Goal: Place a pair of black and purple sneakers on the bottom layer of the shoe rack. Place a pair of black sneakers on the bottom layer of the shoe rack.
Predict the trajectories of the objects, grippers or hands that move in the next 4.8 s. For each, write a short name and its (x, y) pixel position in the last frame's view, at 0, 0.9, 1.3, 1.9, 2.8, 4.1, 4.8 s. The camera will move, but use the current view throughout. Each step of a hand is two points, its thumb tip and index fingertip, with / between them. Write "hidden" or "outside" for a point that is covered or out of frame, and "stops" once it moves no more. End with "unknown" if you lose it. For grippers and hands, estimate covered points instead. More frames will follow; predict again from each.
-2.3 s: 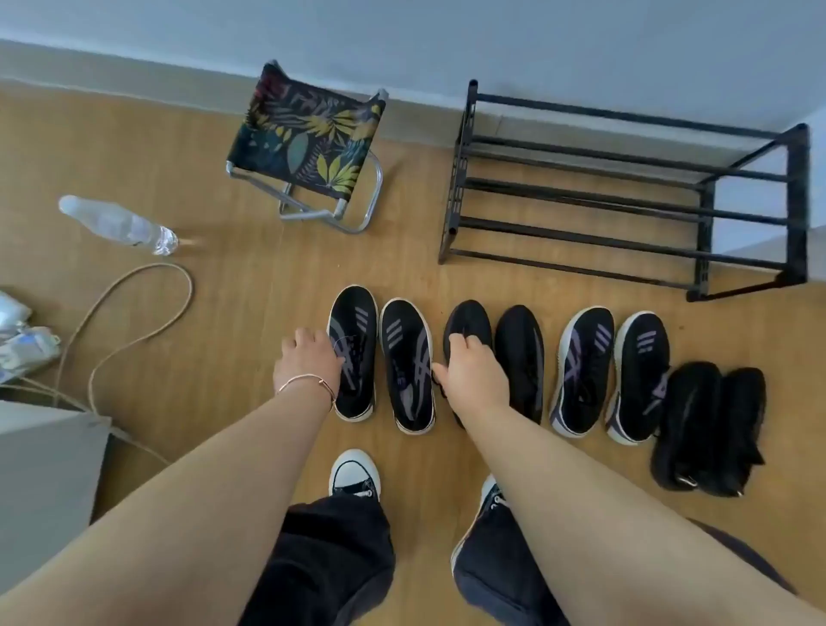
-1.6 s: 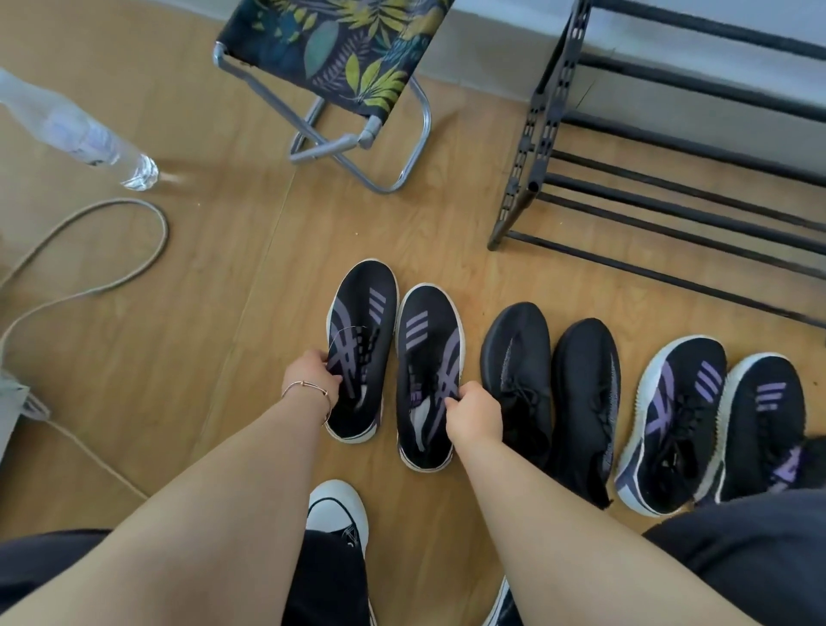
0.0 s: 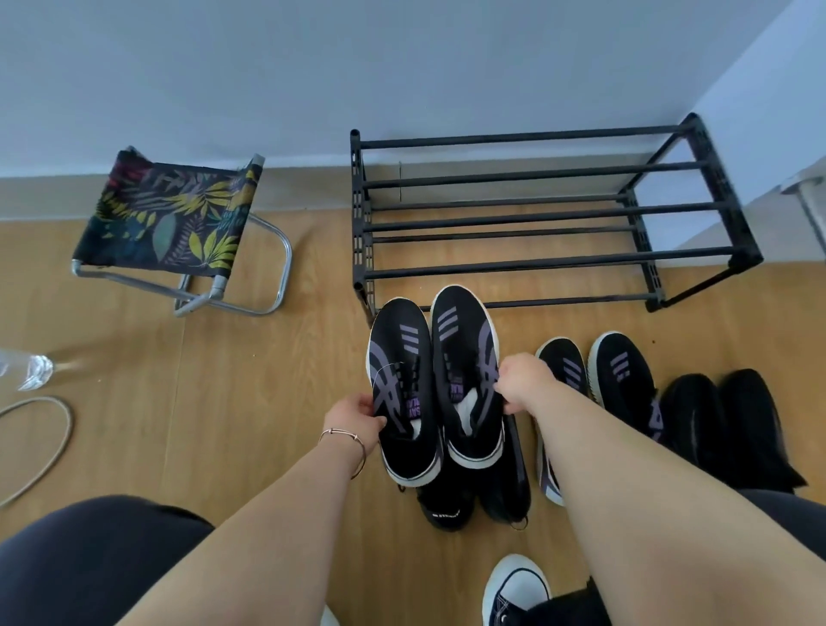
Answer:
black and purple sneaker: (404, 391) (434, 294) (431, 291) (420, 260) stops
black and purple sneaker: (467, 376) (487, 286) (486, 283) (473, 254) stops
black sneaker: (447, 498) (447, 498) (447, 498) (447, 498) (447, 498) (447, 498) (439, 443)
black sneaker: (505, 484) (505, 484) (505, 484) (505, 484) (505, 484) (505, 484) (492, 441)
left hand: (381, 422)/(378, 406) (413, 306)/(408, 295) (407, 310)/(403, 289) (395, 275)/(392, 257) (405, 286)/(403, 283) (421, 451)/(394, 419) (433, 458)/(404, 449)
right hand: (499, 392)/(497, 395) (515, 288)/(517, 297) (508, 297)/(507, 291) (496, 263)/(489, 270) (484, 282)/(488, 274) (514, 456)/(511, 425) (500, 457)/(508, 435)

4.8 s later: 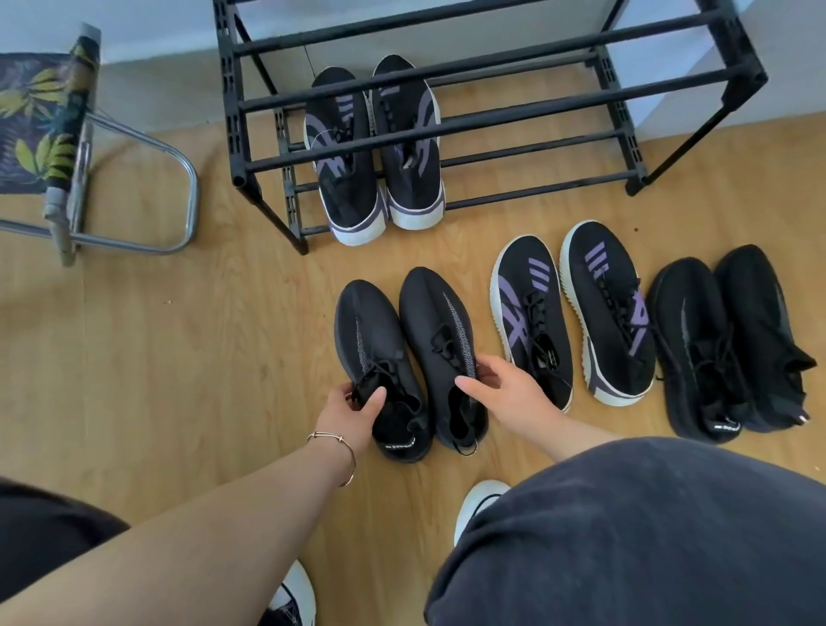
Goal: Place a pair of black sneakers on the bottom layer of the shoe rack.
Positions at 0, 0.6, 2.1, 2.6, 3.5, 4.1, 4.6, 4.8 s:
black sneaker: (382, 369) (382, 360) (507, 234) (525, 165) (517, 126) (521, 107) (527, 102) (525, 114)
black sneaker: (443, 359) (446, 355) (589, 238) (592, 168) (565, 134) (568, 115) (573, 112) (579, 107)
left hand: (383, 389)/(355, 386) (377, 379)/(356, 371) (486, 250)/(468, 246) (501, 188)/(495, 189) (488, 153)/(484, 164) (491, 144)/(474, 139) (516, 156)/(478, 152) (520, 168)/(475, 146)
right hand: (455, 377)/(469, 354) (455, 367)/(475, 357) (601, 258)/(617, 254) (611, 180)/(618, 174) (582, 134)/(581, 138) (591, 126)/(585, 116) (593, 144)/(597, 131) (606, 147)/(625, 120)

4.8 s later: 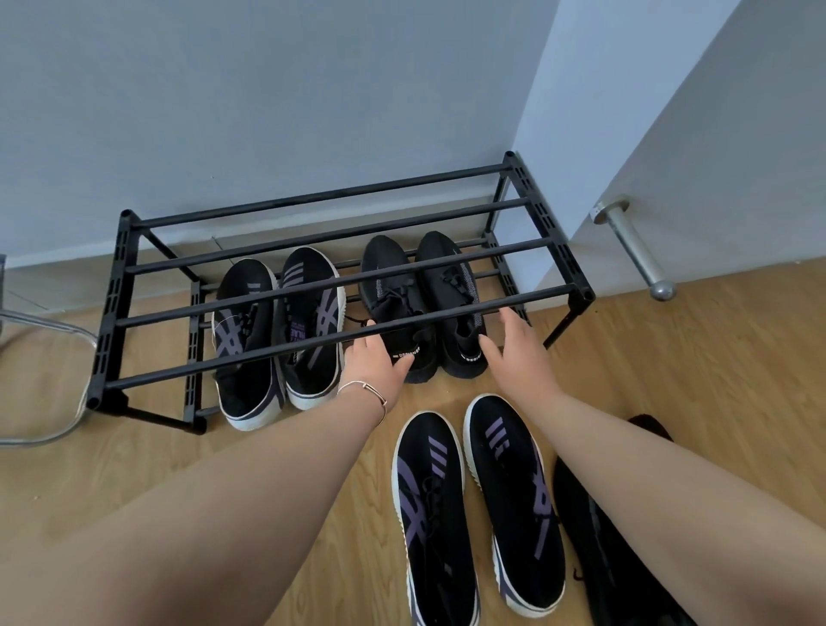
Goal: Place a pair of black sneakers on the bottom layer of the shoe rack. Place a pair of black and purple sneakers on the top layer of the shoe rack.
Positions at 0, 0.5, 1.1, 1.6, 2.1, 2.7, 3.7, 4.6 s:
black and purple sneaker: (435, 520) (435, 520) (435, 520) (430, 511) (423, 502) (433, 457) (184, 301) (164, 283)
black and purple sneaker: (515, 503) (515, 503) (515, 503) (501, 503) (498, 506) (530, 487) (262, 278) (252, 264)
left hand: (408, 353)/(370, 329) (426, 423)/(379, 375) (420, 531)/(379, 497) (416, 550)/(394, 510) (399, 532)/(385, 498) (394, 503)/(380, 454) (125, 326)/(119, 298) (110, 292)/(125, 291)
right hand: (483, 336)/(501, 309) (518, 429)/(542, 383) (520, 511)/(539, 487) (525, 527)/(533, 499) (524, 534)/(530, 511) (568, 534)/(576, 496) (283, 288)/(295, 256) (274, 266)/(285, 245)

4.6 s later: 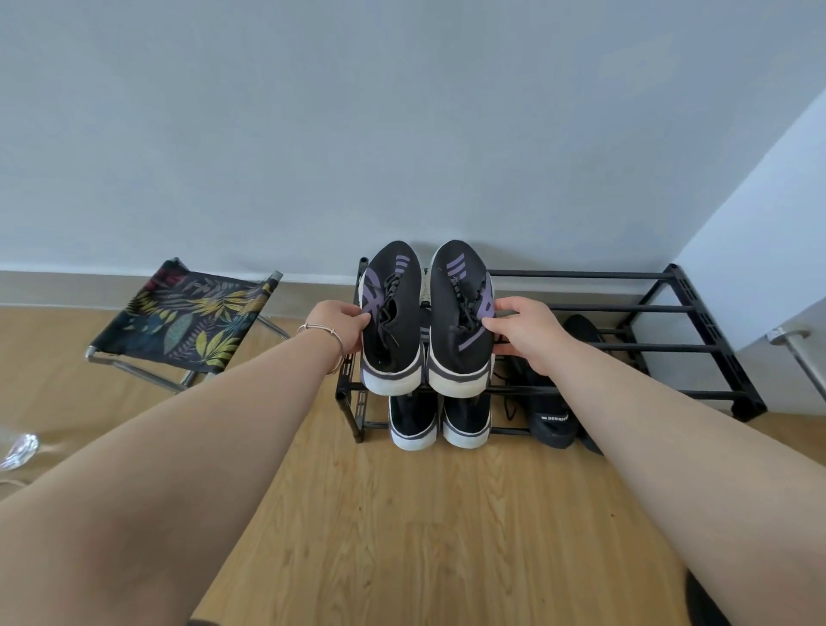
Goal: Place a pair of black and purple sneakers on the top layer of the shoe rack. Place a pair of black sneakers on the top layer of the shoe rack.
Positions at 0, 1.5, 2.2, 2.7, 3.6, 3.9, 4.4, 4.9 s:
black and purple sneaker: (460, 318) (502, 324) stops
black sneaker: (703, 604) (703, 604) (703, 604) (703, 604) outside outside (687, 575) (654, 494)
left hand: (364, 318)/(366, 318) (672, 436)/(649, 361) (766, 573)/(745, 492) outside/(667, 592) outside/(695, 590) outside/(687, 568) (677, 576)/(669, 517) (642, 497)/(618, 437)
right hand: (483, 323)/(487, 308) (756, 484)/(791, 439) outside outside outside outside outside outside

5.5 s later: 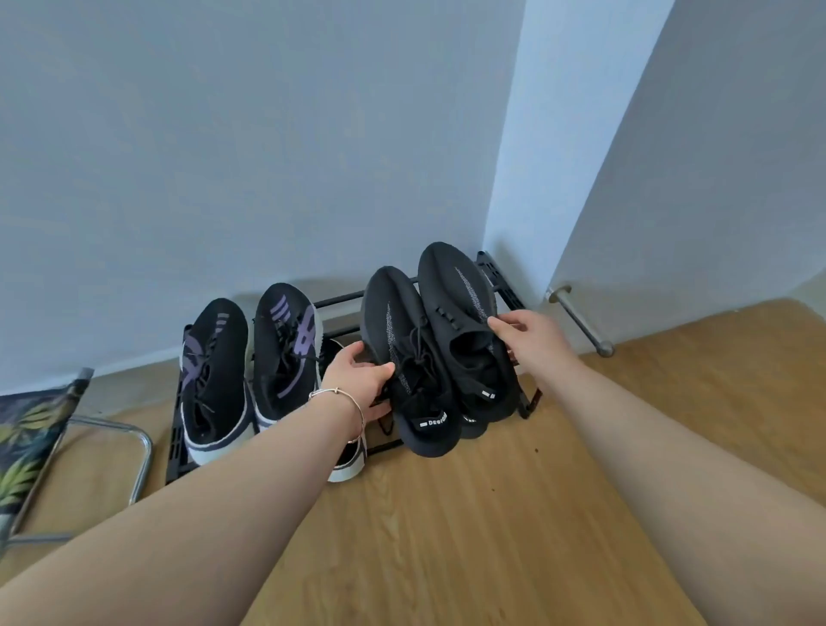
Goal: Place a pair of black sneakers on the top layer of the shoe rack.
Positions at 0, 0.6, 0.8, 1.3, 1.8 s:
black sneaker: (408, 361) (403, 339) (401, 335) (399, 333) (377, 304)
black sneaker: (467, 332) (456, 319) (453, 317) (451, 317) (437, 286)
left hand: (395, 368)/(376, 341) (383, 339)/(354, 328) (382, 332)/(352, 323) (379, 327)/(366, 329) (295, 246)/(274, 232)
right hand: (490, 316)/(491, 317) (469, 301)/(467, 313) (466, 298)/(467, 315) (466, 290)/(473, 316) (434, 217)/(474, 186)

